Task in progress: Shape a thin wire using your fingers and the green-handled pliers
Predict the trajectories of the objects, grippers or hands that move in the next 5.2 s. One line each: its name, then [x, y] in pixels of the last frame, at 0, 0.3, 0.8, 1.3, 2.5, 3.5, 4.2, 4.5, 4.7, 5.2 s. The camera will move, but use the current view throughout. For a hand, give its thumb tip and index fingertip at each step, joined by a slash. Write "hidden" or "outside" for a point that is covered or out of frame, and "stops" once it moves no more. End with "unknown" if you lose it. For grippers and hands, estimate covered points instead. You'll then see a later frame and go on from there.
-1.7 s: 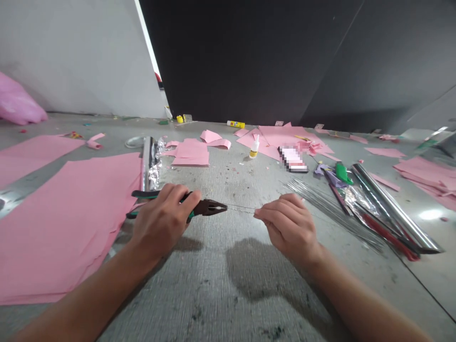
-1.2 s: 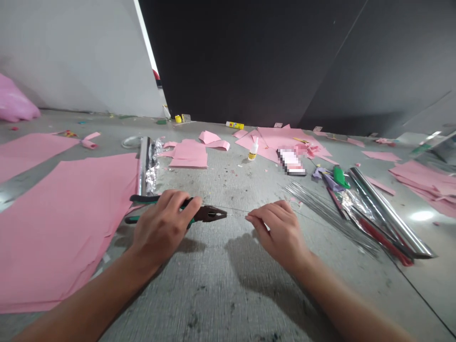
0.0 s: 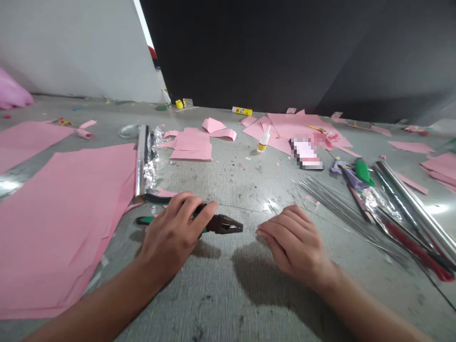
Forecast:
green-handled pliers: [194, 218] [194, 220] [194, 219] [196, 222] [196, 227] [187, 215] [192, 248] [206, 273] [201, 280] [202, 288]
thin metal wire: [254, 229] [253, 232] [254, 232] [255, 236] [255, 239] [254, 228] [250, 233] [242, 244] stops
left hand: [194, 218]/[213, 205] [195, 220]/[215, 205] [188, 223]/[213, 204] [190, 223]/[216, 206] [199, 223]/[211, 217] [184, 216]/[206, 200] [206, 235]/[210, 228] [215, 262]/[227, 254] [215, 268]/[227, 259] [215, 272]/[225, 263]
right hand: [264, 231]/[260, 235] [261, 236]/[259, 239] [267, 235]/[264, 239] [265, 238]/[263, 243] [260, 244]/[260, 244] [272, 231]/[266, 235] [267, 234]/[264, 238] [262, 243]/[260, 247] [261, 242]/[259, 247] [258, 245]/[258, 252]

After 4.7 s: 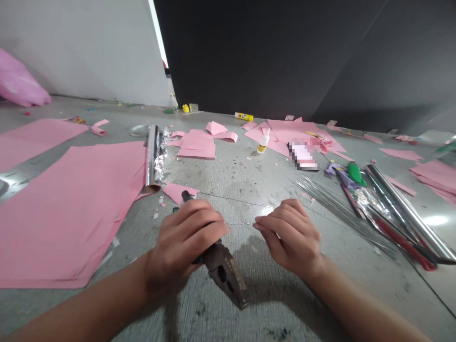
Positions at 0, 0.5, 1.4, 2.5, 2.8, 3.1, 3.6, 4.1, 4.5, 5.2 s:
green-handled pliers: [208, 247] [209, 254] [211, 241] [209, 245] [208, 240] [209, 238] [210, 240] [209, 236] [210, 236] [187, 214]
thin metal wire: [242, 223] [240, 222] [242, 222] [244, 218] [242, 218] [241, 220] [243, 217] [241, 221] [243, 214] [273, 207]
left hand: [220, 239]/[230, 231] [219, 242]/[228, 234] [223, 235]/[231, 228] [222, 241]/[229, 235] [222, 237]/[228, 230] [219, 231]/[227, 228] [219, 233]/[229, 228] [216, 230]/[226, 225] [217, 230]/[228, 224] [202, 205]/[212, 186]
right hand: [260, 224]/[258, 226] [257, 225]/[256, 229] [257, 222]/[256, 221] [265, 215]/[260, 216] [261, 219]/[257, 220] [265, 219]/[256, 224] [259, 216]/[260, 217] [267, 219]/[257, 226] [263, 211]/[260, 213] [280, 208]/[283, 210]

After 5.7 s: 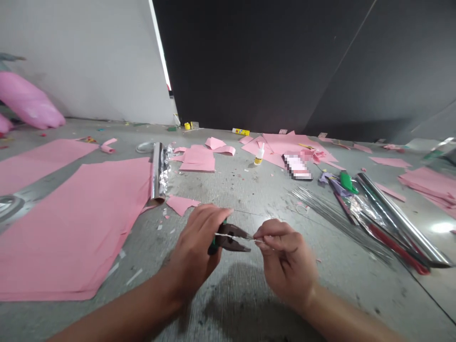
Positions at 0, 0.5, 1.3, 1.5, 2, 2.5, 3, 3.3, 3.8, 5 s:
green-handled pliers: [217, 237] [217, 241] [215, 240] [209, 226] [211, 230] stops
thin metal wire: [241, 237] [239, 255] [236, 261] [251, 237] [251, 220] [237, 228] [237, 233] [238, 234] [237, 242] [238, 232]
left hand: [221, 233]/[235, 214] [230, 232]/[235, 227] [228, 234]/[233, 229] [215, 222]/[227, 214] [233, 249]/[230, 210] [228, 234]/[233, 228] [231, 239]/[238, 234] [232, 237]/[239, 237] [232, 244]/[239, 245] [230, 233]/[237, 233]
right hand: [264, 240]/[266, 248] [262, 249]/[262, 259] [256, 257]/[255, 268] [267, 240]/[266, 249] [267, 224]/[263, 229] [245, 232]/[241, 228] [244, 235]/[239, 236] [245, 235]/[241, 237] [246, 240]/[239, 244] [247, 232]/[242, 237]

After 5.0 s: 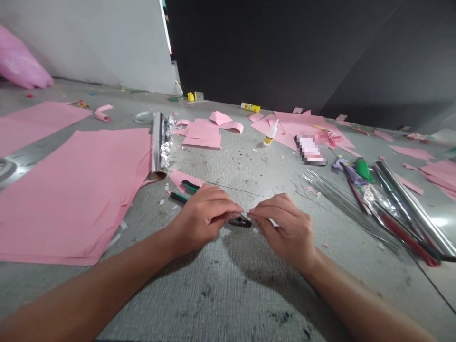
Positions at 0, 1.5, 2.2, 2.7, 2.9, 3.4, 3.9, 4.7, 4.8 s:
thin metal wire: [246, 212] [244, 201] [246, 205] [246, 207] [244, 204] [245, 208] [243, 191] [244, 206] [244, 207]
left hand: [237, 212]/[244, 212] [230, 200]/[230, 199] [235, 209]/[243, 205] [234, 210]/[243, 208] [233, 205]/[237, 204] [237, 211]/[242, 212] [226, 195]/[230, 190] [239, 208]/[240, 205] [239, 209]/[240, 207]
right hand: [256, 213]/[250, 217] [260, 206]/[256, 204] [257, 209]/[253, 210] [259, 208]/[255, 210] [257, 208]/[256, 208] [255, 208]/[252, 211] [264, 199]/[260, 201] [250, 209]/[250, 208] [250, 208]/[250, 208]

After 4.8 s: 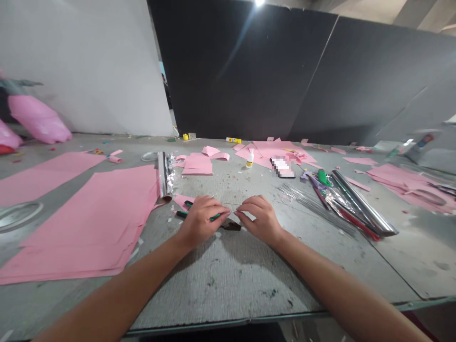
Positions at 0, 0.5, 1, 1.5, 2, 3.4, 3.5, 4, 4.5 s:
left hand: [229, 213]/[230, 212] [229, 211]/[229, 212] [215, 202]/[217, 195] [220, 204]/[220, 204] [220, 206]/[220, 205] [225, 216]/[226, 220] [225, 216]/[227, 220] stops
right hand: [237, 212]/[237, 213] [236, 210]/[237, 211] [247, 204]/[246, 204] [241, 211]/[243, 195] [244, 209]/[239, 208] [240, 218]/[232, 223] [240, 219]/[232, 224] [236, 218]/[233, 218] [237, 218]/[233, 219]

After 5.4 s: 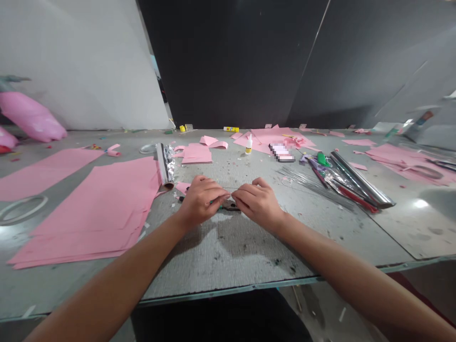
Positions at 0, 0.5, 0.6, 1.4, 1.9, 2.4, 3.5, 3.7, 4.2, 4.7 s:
thin metal wire: [231, 195] [231, 194] [232, 194] [234, 188] [231, 188] [238, 188] [233, 192] [232, 194] [230, 192] [232, 189]
left hand: [228, 196]/[230, 198] [229, 196]/[230, 198] [229, 196]/[231, 198] [220, 188]/[222, 187] [216, 188]/[220, 185] [229, 194]/[230, 190] [227, 196]/[229, 195] [227, 198]/[227, 200] [224, 195]/[226, 196] [219, 190]/[222, 188]
right hand: [236, 197]/[233, 199] [236, 195]/[234, 198] [236, 195]/[234, 198] [248, 182]/[246, 184] [257, 202]/[258, 203] [250, 187]/[250, 191] [240, 197]/[235, 196] [239, 199]/[234, 199] [238, 198]/[233, 197] [246, 187]/[241, 185]

